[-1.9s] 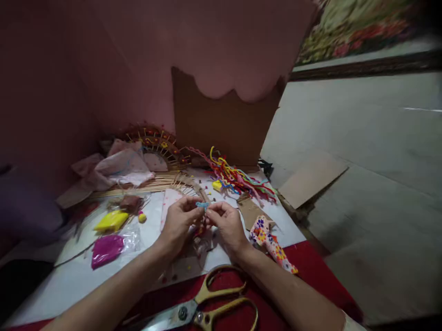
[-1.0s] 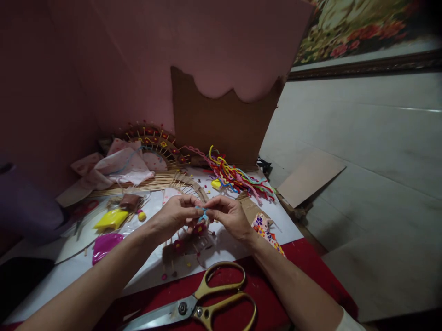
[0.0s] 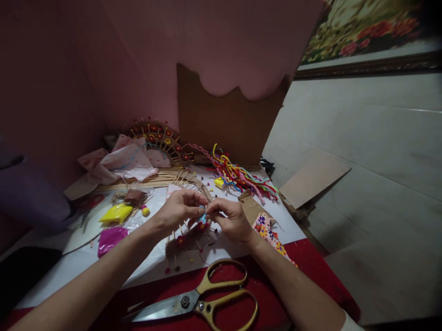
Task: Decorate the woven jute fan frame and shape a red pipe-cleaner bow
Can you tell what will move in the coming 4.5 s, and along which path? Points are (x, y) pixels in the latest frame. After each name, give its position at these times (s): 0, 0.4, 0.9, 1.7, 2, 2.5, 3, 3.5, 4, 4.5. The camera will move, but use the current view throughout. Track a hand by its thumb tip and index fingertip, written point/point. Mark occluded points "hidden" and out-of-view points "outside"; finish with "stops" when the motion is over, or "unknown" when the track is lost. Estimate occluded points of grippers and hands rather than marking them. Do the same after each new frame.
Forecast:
small light blue flower ornament: (204, 218) (204, 225) (204, 212) (206, 208) (206, 211) (207, 213) (208, 220) (209, 218) (209, 221) (210, 215)
left hand: (211, 211)/(208, 205) (211, 219)/(209, 211) (209, 208)/(205, 199) (211, 203)/(202, 212) (210, 204)/(202, 212) (211, 214)/(203, 220) (210, 217)/(205, 219) (209, 218)/(204, 223) (208, 222)/(204, 227) (212, 212)/(204, 221)
right hand: (209, 215)/(207, 218) (205, 222)/(208, 221) (205, 208)/(210, 214) (211, 205)/(207, 202) (211, 208)/(206, 210) (213, 205)/(204, 204) (210, 210)/(208, 213) (209, 209)/(212, 218) (207, 215)/(213, 222) (211, 201)/(214, 214)

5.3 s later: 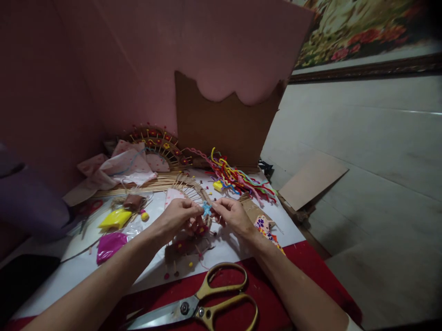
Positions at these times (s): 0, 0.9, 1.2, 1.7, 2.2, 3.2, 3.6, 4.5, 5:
left hand: (208, 208)/(200, 218) (208, 211)/(204, 218) (206, 207)/(200, 214) (207, 208)/(199, 217) (194, 198)/(192, 205) (202, 213)/(204, 217) (204, 214)/(202, 219) (194, 210)/(201, 210) (199, 216)/(208, 218)

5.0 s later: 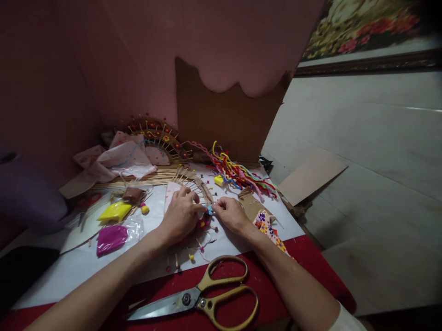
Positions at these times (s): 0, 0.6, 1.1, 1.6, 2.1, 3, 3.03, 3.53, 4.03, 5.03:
small light blue flower ornament: (210, 211) (210, 210) (210, 210) (206, 210) (209, 208) (194, 193) (195, 194) (194, 191) (200, 198) (194, 195)
floral patterned glue gun: (266, 226) (266, 226) (266, 226) (266, 226) (266, 226) (266, 226) (266, 226) (280, 227) (297, 213) (231, 210)
left hand: (200, 210)/(209, 212) (205, 215)/(206, 216) (201, 210)/(210, 211) (201, 210)/(210, 206) (208, 203)/(211, 196) (203, 193)/(198, 186) (203, 192)/(198, 185) (202, 193)/(198, 186) (206, 199)/(204, 193) (196, 196)/(197, 191)
right hand: (216, 206)/(215, 213) (216, 197)/(217, 209) (217, 196)/(217, 207) (212, 207)/(215, 214) (211, 203)/(214, 211) (276, 219)/(274, 220) (275, 225)/(274, 223) (284, 241)/(279, 222) (284, 223)/(287, 227) (226, 215)/(228, 228)

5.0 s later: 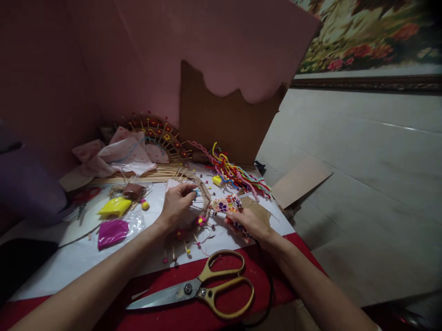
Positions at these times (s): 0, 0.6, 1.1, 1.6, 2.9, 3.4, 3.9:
floral patterned glue gun: (230, 207) (227, 205) (227, 204) (227, 204) (282, 182) (265, 220) (262, 218)
right hand: (226, 211)/(227, 225) (224, 211)/(231, 223) (223, 211)/(230, 223) (224, 209)/(229, 220) (279, 189)/(274, 201) (272, 229)/(267, 214) (266, 218)/(262, 206)

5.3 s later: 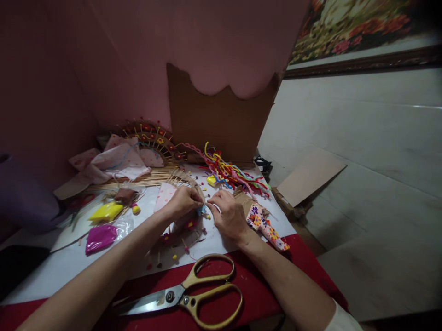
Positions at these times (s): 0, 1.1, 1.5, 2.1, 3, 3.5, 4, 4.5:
small light blue flower ornament: (202, 208) (197, 211) (196, 211) (196, 210) (196, 210) (196, 210) (193, 207) (199, 213)
left hand: (204, 204)/(203, 206) (171, 204)/(179, 202) (172, 205)/(179, 202) (174, 205)/(180, 203) (171, 204)/(178, 201) (153, 198)/(158, 194) (160, 199)/(162, 198) (166, 202)/(169, 201)
right hand: (210, 204)/(207, 205) (206, 214)/(199, 214) (202, 216)/(197, 212) (210, 211)/(198, 204) (211, 203)/(212, 199) (204, 204)/(206, 203) (208, 199)/(207, 203) (202, 202)/(205, 205)

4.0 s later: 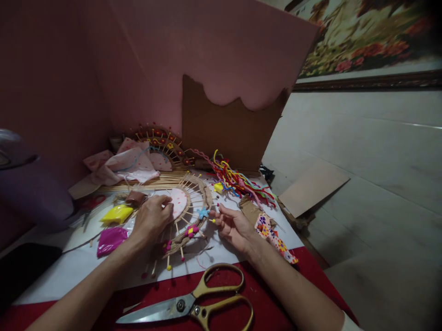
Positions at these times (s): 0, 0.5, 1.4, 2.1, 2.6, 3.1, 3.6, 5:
small light blue flower ornament: (203, 213) (210, 220) (210, 224) (215, 216) (209, 213) (209, 215) (209, 219) (210, 224)
left hand: (171, 203)/(171, 202) (177, 206)/(179, 205) (211, 218)/(206, 216) (213, 203)/(213, 205) (199, 200)/(202, 200) (195, 207)/(201, 206) (196, 207)/(201, 206) (190, 207)/(194, 205)
right hand: (218, 206)/(217, 210) (214, 209)/(216, 211) (214, 209)/(214, 209) (220, 202)/(217, 204) (219, 202)/(213, 208) (215, 207)/(214, 210) (212, 210)/(210, 210) (230, 206)/(226, 204)

